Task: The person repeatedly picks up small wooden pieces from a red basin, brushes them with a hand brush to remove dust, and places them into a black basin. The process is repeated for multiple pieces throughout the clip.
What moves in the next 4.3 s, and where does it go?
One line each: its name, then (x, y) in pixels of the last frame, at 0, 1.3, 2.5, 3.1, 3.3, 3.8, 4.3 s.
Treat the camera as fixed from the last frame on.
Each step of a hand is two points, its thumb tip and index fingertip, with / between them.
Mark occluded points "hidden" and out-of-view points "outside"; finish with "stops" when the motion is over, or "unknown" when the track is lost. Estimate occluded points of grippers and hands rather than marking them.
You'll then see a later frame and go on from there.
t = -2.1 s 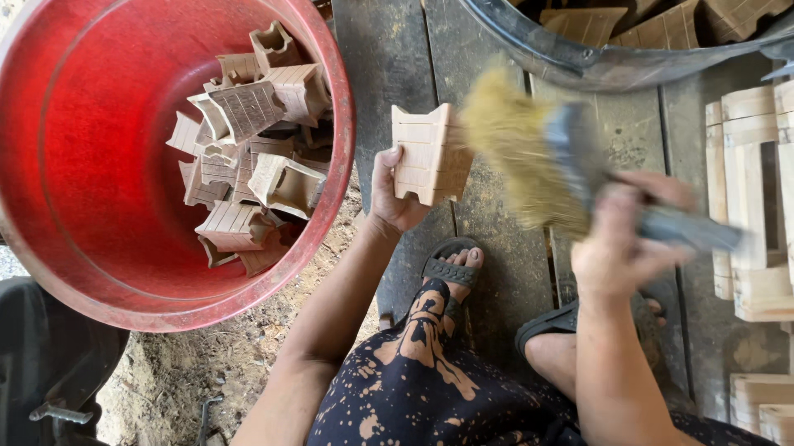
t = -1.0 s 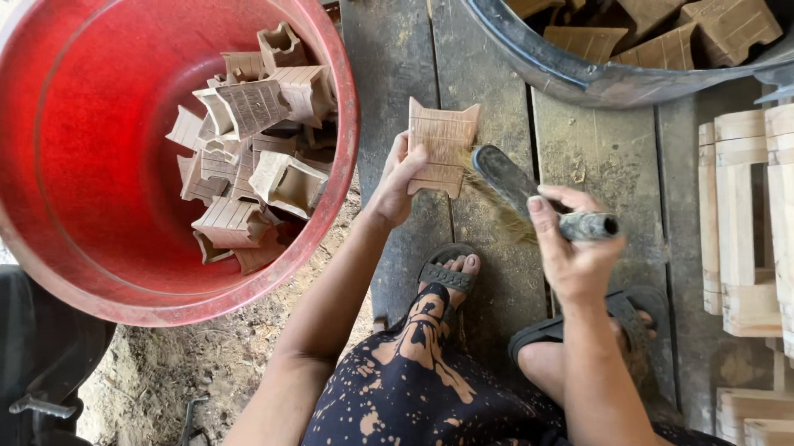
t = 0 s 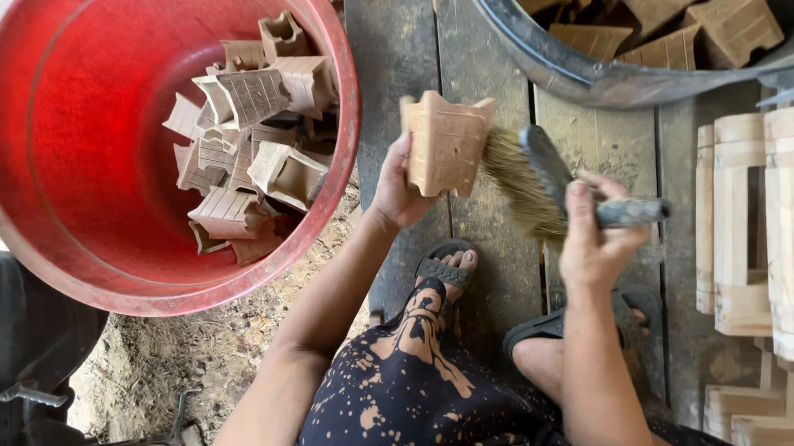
hand brush with yellow bristles: (546, 183) (559, 183) (510, 177) (643, 148) (523, 140) (656, 139) (512, 177)
small carved hollow wooden piece: (445, 144) (438, 147) (432, 140) (447, 137) (458, 157) (463, 146) (463, 181)
left hand: (408, 138)/(448, 128) (400, 134)/(438, 124) (403, 133)/(441, 144) (457, 177)/(411, 122) (475, 189)/(431, 127) (457, 177)/(420, 125) (456, 219)/(453, 146)
right hand: (578, 194)/(583, 183) (584, 193)/(589, 183) (530, 198)/(545, 190) (690, 174)/(688, 181) (566, 162)/(572, 150) (692, 166)/(713, 180) (551, 168)/(561, 173)

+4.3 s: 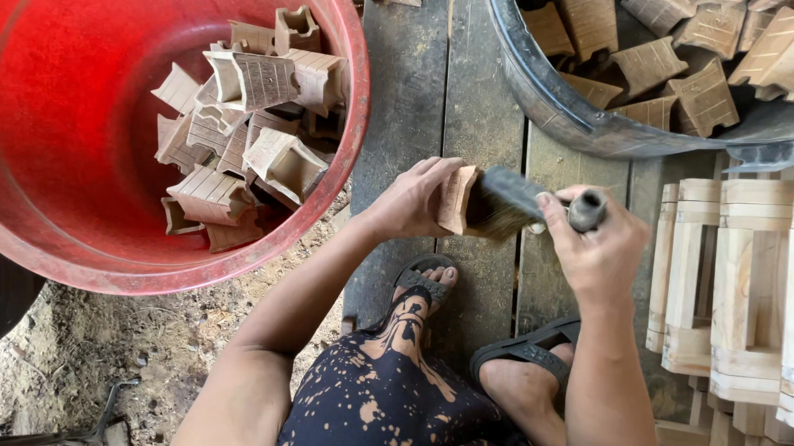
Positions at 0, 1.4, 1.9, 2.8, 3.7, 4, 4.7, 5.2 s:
hand brush with yellow bristles: (519, 201) (632, 195) (564, 210) (558, 227) (518, 216) (518, 214) (590, 218) (514, 201)
small carved hollow wooden piece: (462, 199) (467, 195) (450, 178) (140, 130) (191, 143) stops
small carved hollow wooden piece: (403, 2) (403, 2) (403, 2) (403, 2) (403, 2) outside (433, 117) (429, 123)
left hand: (455, 234)/(464, 164) (435, 208)/(471, 174) (412, 158)/(450, 158) (145, 120)/(133, 160) outside (392, 1)/outside (427, 109)/(445, 92) (422, 127)/(415, 117)
right hand: (557, 198)/(564, 204) (639, 231)/(632, 238) (579, 213)/(578, 220) (593, 225)/(593, 232) (549, 211)/(546, 216) (547, 210)/(545, 213) (636, 227)/(636, 224) (536, 198)/(544, 198)

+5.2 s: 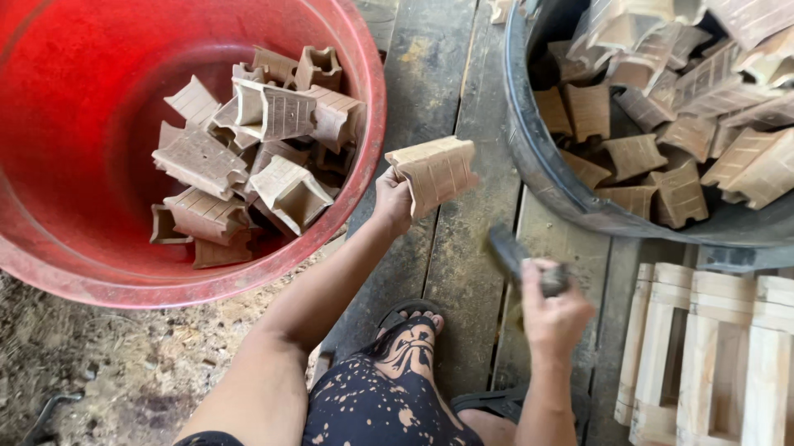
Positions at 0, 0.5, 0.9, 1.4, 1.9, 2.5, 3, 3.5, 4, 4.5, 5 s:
hand brush with yellow bristles: (512, 263) (516, 229) (561, 228) (513, 271) (509, 272) (519, 245) (469, 228) (507, 230) (528, 215) (531, 218) (517, 245)
small carved hollow wooden piece: (434, 173) (435, 176) (459, 193) (431, 204) (413, 219) (433, 194) (452, 187) (433, 187) (458, 186) (449, 181) (450, 184)
left hand: (428, 178)/(423, 167) (434, 178)/(430, 169) (428, 174)/(444, 163) (419, 196)/(433, 196) (379, 216)/(393, 233) (420, 185)/(431, 189) (416, 177)/(432, 182) (408, 176)/(425, 178) (456, 218)/(454, 177) (442, 188)/(447, 160) (435, 181)/(452, 166)
right hand: (533, 263)/(540, 264) (532, 249)/(535, 248) (594, 256)/(594, 258) (529, 275)/(533, 281) (531, 273)/(531, 278) (532, 242)/(541, 242) (502, 243)/(508, 243) (520, 242)/(533, 242) (565, 234)/(572, 236) (550, 228)/(550, 239) (540, 240)/(549, 251)

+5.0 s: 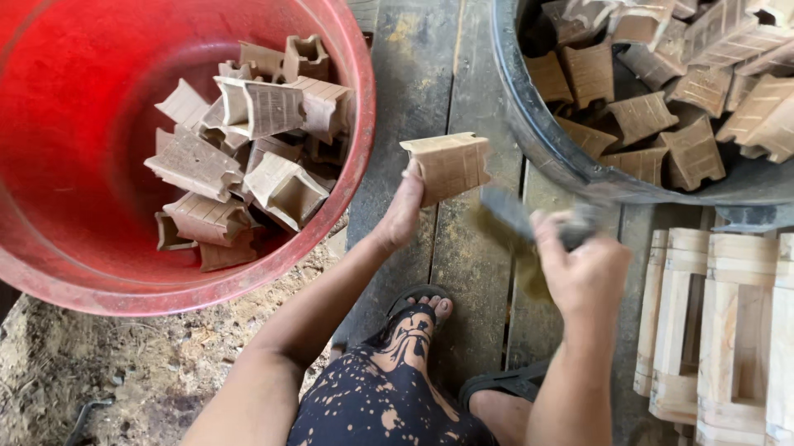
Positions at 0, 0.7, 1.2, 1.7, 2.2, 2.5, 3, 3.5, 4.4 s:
hand brush with yellow bristles: (519, 225) (539, 221) (503, 221) (566, 220) (581, 230) (568, 220) (562, 215) (569, 211) (526, 228)
small carved hollow wooden piece: (447, 167) (471, 199) (454, 197) (447, 191) (454, 203) (449, 197) (444, 191) (442, 195) (448, 187)
left hand: (428, 165)/(448, 148) (454, 199)/(441, 170) (424, 159)/(445, 145) (423, 155)/(448, 146) (433, 163)/(458, 162) (425, 158)/(450, 162) (412, 160)/(449, 168) (405, 158)/(446, 157) (417, 155)/(449, 156)
right hand: (542, 219)/(552, 230) (567, 234)/(570, 228) (560, 230)/(571, 223) (595, 235)/(596, 230) (599, 249)/(603, 243) (587, 238)/(593, 229) (571, 226)/(575, 227) (583, 229)/(584, 231) (557, 237)/(558, 233)

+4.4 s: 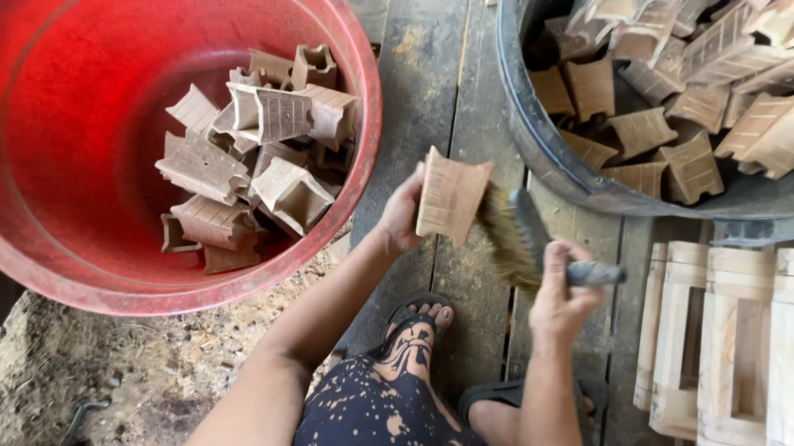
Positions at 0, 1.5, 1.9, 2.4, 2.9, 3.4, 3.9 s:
hand brush with yellow bristles: (527, 238) (524, 222) (535, 196) (564, 228) (635, 219) (533, 250) (564, 263)
small carved hollow wooden piece: (452, 196) (435, 171) (465, 196) (465, 202) (452, 200) (403, 147) (297, 36)
left hand: (422, 163)/(453, 166) (443, 177)/(451, 175) (467, 226)/(452, 165) (453, 221)/(449, 172) (438, 239)/(444, 170) (389, 143)/(424, 144) (301, 37)/(301, 36)
right hand: (558, 247)/(559, 243) (551, 241)/(557, 242) (560, 212)/(569, 218) (602, 233)/(604, 236) (657, 243)/(659, 247) (564, 256)/(571, 257) (599, 266)/(600, 269)

